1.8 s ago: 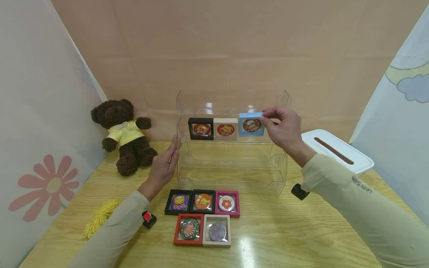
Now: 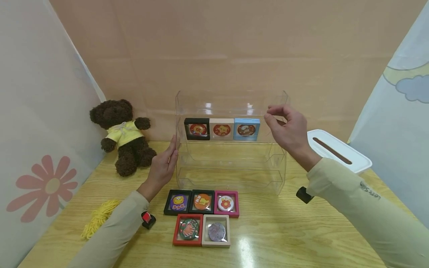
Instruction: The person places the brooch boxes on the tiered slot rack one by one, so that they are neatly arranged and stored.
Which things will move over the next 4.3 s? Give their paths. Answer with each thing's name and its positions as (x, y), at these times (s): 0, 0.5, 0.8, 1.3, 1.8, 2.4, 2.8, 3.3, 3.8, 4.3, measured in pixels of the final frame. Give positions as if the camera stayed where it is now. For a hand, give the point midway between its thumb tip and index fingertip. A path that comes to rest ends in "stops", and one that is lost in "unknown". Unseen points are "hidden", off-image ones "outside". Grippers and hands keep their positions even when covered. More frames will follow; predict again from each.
right hand: (271, 114) (270, 119) (259, 133) (246, 163) (240, 188) (239, 204) stops

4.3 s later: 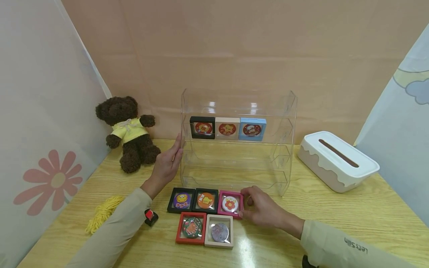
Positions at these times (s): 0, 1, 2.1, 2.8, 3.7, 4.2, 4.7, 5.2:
magenta brooch box: (231, 203) (232, 202) (239, 193) (249, 179) (270, 147) (280, 136) (287, 123) (287, 114)
right hand: (243, 206) (244, 207) (256, 191) (267, 175) (292, 140) (301, 128) (310, 114) (311, 106)

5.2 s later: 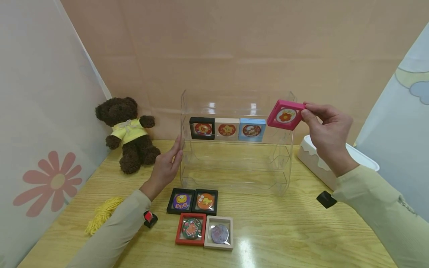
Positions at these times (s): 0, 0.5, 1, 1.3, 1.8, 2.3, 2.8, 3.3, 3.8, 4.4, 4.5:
magenta brooch box: (286, 115) (284, 111) (283, 113) (283, 114) (280, 120) (279, 125) (278, 128) stops
right hand: (310, 107) (306, 103) (305, 104) (303, 106) (301, 111) (297, 118) (294, 121) (295, 123) (295, 123) (292, 127) (288, 131)

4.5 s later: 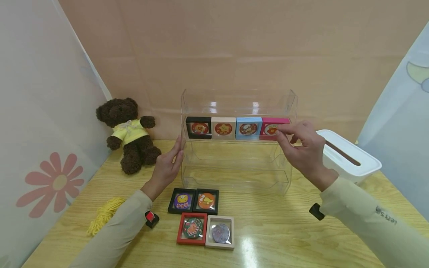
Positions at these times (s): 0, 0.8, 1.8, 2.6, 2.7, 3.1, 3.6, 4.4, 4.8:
beige box with purple brooch: (220, 232) (220, 232) (220, 232) (220, 232) (220, 232) (221, 233) (222, 233) (232, 232) (242, 225)
right hand: (283, 130) (240, 189) (230, 229) (230, 234) (231, 234) (232, 237) (233, 236) (241, 223) (250, 213)

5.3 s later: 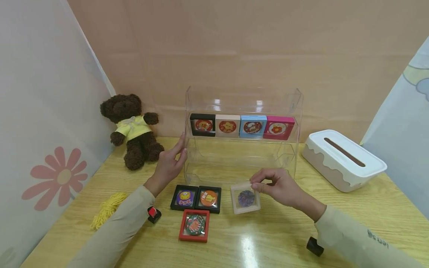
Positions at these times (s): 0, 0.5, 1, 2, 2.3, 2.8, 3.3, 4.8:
beige box with purple brooch: (245, 197) (245, 173) (239, 159) (229, 146) (224, 143) (215, 144) (209, 145) (200, 151)
right hand: (256, 188) (259, 166) (255, 153) (243, 139) (238, 137) (228, 139) (220, 140) (209, 146)

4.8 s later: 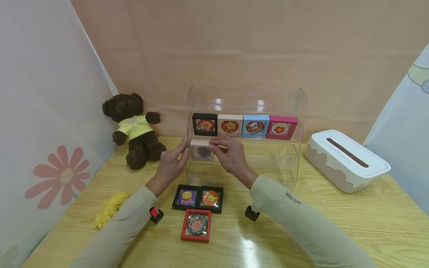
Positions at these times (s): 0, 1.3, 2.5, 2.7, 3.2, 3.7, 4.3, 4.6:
right hand: (211, 146) (214, 174) (222, 198) (223, 198) (222, 201) (223, 200) (224, 197) (225, 194)

